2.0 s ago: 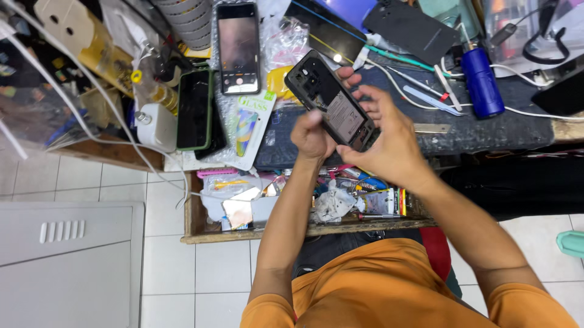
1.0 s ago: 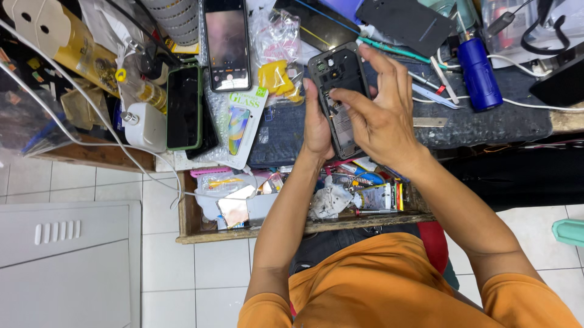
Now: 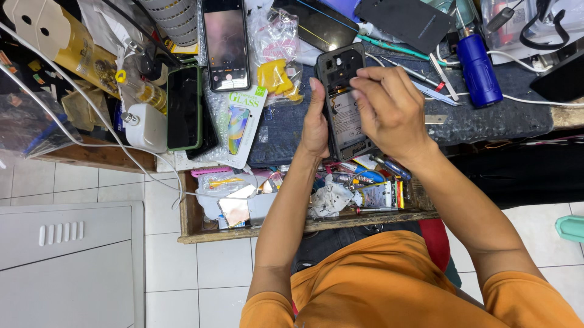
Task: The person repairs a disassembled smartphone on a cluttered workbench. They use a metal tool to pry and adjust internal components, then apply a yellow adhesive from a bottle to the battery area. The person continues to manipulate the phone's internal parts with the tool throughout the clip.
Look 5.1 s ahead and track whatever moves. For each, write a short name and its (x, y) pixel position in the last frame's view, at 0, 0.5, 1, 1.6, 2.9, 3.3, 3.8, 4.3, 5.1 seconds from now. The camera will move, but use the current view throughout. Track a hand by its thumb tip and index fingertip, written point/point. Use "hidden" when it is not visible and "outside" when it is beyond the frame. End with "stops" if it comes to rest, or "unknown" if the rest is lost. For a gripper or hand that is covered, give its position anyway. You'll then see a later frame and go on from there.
left hand: (311, 83)/(355, 82) (312, 79)/(359, 78) (314, 83)/(347, 89) (306, 79)/(354, 81) (298, 78)/(351, 87) (303, 79)/(353, 88) stops
right hand: (357, 92)/(356, 80) (368, 73)/(370, 71) (350, 96)/(356, 85) (337, 113)/(334, 105) (336, 115)/(339, 112) (337, 118)/(343, 108) (342, 113)/(342, 105) (340, 122)/(348, 114) (343, 112)/(344, 105)

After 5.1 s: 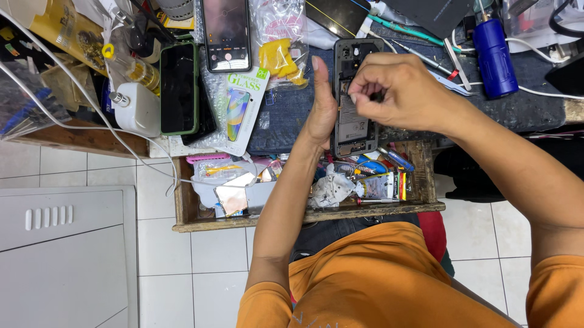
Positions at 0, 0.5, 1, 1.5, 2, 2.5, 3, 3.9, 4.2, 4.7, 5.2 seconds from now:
opened smartphone body with battery: (356, 98) (339, 91) (334, 89) (334, 86) (288, 77) (263, 78) (342, 86) (362, 103) (362, 106) (362, 106) (351, 98)
gray phone midframe: (357, 97) (340, 89) (346, 91) (358, 91) (375, 63) (308, 71) (337, 37) stops
left hand: (313, 64)/(373, 72) (285, 59)/(361, 60) (283, 55)/(359, 53) (305, 48)/(365, 49) (243, 49)/(307, 44) (193, 63)/(261, 16) (298, 60)/(365, 55) (329, 72)/(386, 83) (332, 70)/(382, 80) (329, 69)/(392, 92) (311, 61)/(382, 81)
right hand: (355, 100)/(357, 92) (358, 156)/(353, 136) (362, 158)/(357, 138) (372, 159)/(368, 137) (377, 136)/(378, 111) (315, 133)/(316, 113) (439, 78)/(439, 70) (387, 88)/(389, 79) (385, 88)/(387, 82) (396, 81)/(398, 85) (385, 119)/(390, 110)

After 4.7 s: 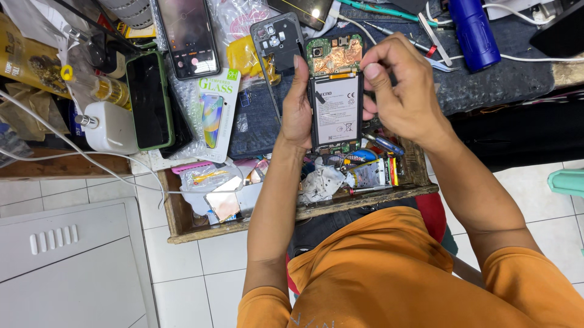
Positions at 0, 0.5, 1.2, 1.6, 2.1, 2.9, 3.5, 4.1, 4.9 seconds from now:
opened smartphone body with battery: (336, 95) (322, 88) (272, 71) (285, 73) (276, 71) (294, 75) (295, 77) (303, 84) (292, 89)
flat metal pry tool: (435, 40) (435, 40) (435, 40) (435, 40) (435, 40) (434, 21) (369, 115) (362, 130) (370, 111)
light blue tweezers: (440, 66) (440, 66) (440, 66) (417, 47) (411, 57) stops
left hand: (295, 60)/(365, 76) (275, 54)/(352, 65) (214, 66)/(271, 33) (232, 69)/(298, 41) (218, 74)/(266, 30) (227, 96)/(287, 38) (235, 111)/(290, 49) (267, 137)/(286, 46) (252, 120)/(263, 50)
right hand: (366, 64)/(369, 68) (359, 106)/(363, 96) (424, 61)/(422, 57) (430, 57)/(436, 56) (359, 133)/(361, 130) (460, 40)/(461, 22) (334, 118)/(343, 109) (334, 125)/(349, 122) (332, 120)/(348, 115)

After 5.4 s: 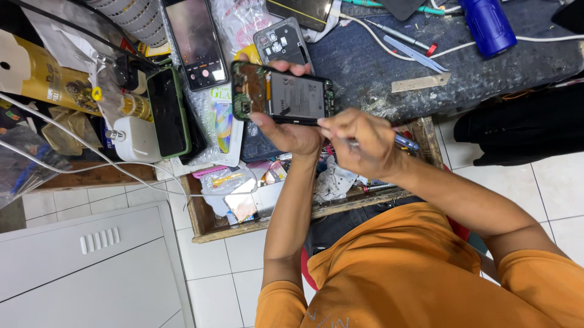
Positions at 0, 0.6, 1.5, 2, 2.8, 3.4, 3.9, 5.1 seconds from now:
opened smartphone body with battery: (283, 95) (325, 87) (368, 103) (370, 103) (384, 93) (395, 71) (397, 75) (370, 59)
flat metal pry tool: (351, 139) (424, 74) (530, 54) (462, 98) (555, 94) (571, 98) outside hidden
left hand: (248, 118)/(248, 64) (278, 100)/(288, 40) (379, 102)/(368, 66) (382, 97)/(369, 78) (397, 88)/(380, 69) (404, 72)/(387, 49) (403, 77)/(388, 53) (384, 47)/(369, 33)
right hand: (324, 133)/(340, 133) (376, 106)/(400, 103) (452, 63)/(455, 58) (404, 90)/(415, 87) (430, 74)/(442, 71) (439, 59)/(445, 58) (446, 70)/(447, 71) (485, 66)/(497, 68)

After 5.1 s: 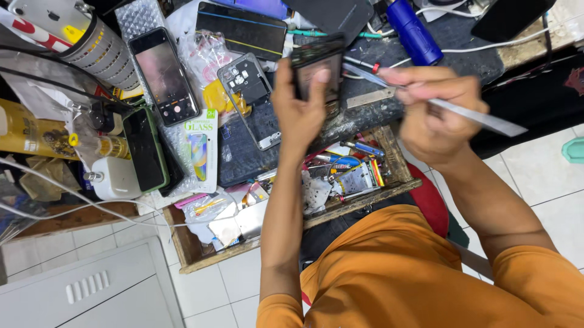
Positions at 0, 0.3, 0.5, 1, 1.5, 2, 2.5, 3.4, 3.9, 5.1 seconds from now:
opened smartphone body with battery: (318, 80) (315, 124) (327, 128) (326, 124) (324, 122) (327, 123) (326, 122) (331, 130) stops
flat metal pry tool: hidden (369, 79) (355, 81) stops
black bottle with yellow nozzle: (509, 17) (509, 17) (509, 17) (442, 62) (382, 111) (377, 100) (391, 124) (380, 85) (365, 87) (366, 89)
left hand: (327, 70)/(313, 59) (320, 106)/(309, 90) (330, 112)/(323, 98) (327, 109)/(318, 96) (322, 108)/(310, 95) (324, 108)/(312, 96) (321, 108)/(309, 96) (336, 117)/(326, 103) (340, 119)/(330, 103) (334, 119)/(323, 101)
right hand: (401, 78)/(408, 79) (379, 92)/(388, 87) (493, 41)/(527, 25) (434, 81)/(457, 42) (374, 119)/(375, 88) (373, 109)/(372, 81) (386, 131)/(386, 110) (389, 98)/(373, 70) (391, 94)/(356, 77) (396, 94)/(367, 74)

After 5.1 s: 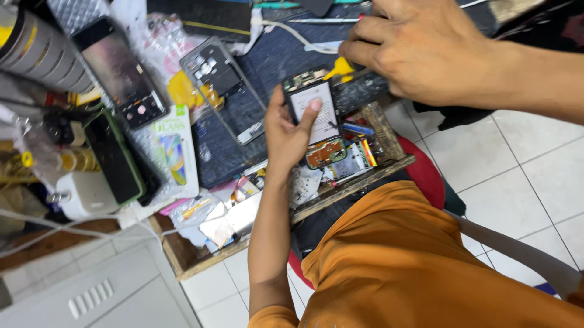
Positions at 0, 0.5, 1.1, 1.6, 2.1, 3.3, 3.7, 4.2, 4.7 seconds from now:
opened smartphone body with battery: (314, 118) (306, 115) (307, 114) (313, 109) (315, 112) (322, 117) (321, 112) (303, 109) (297, 106)
flat metal pry tool: (323, 50) (323, 50) (323, 50) (347, 43) (366, 68) (354, 53) (378, 69) (393, 107) (370, 128)
left hand: (319, 101)/(305, 82) (294, 91)/(296, 74) (306, 97)/(300, 75) (323, 101)/(308, 79) (326, 103)/(313, 82) (340, 112)/(320, 88) (339, 110)/(320, 88) (309, 99)/(295, 80) (304, 97)/(285, 83)
right hand: (386, 68)/(351, 47) (536, 1)/outside (485, 9)/(469, 13) (384, 49)/(388, 49) (343, 75)/(345, 71) (343, 79)/(342, 77) (354, 80)/(353, 76) (355, 102)/(368, 98) (342, 115)/(356, 112)

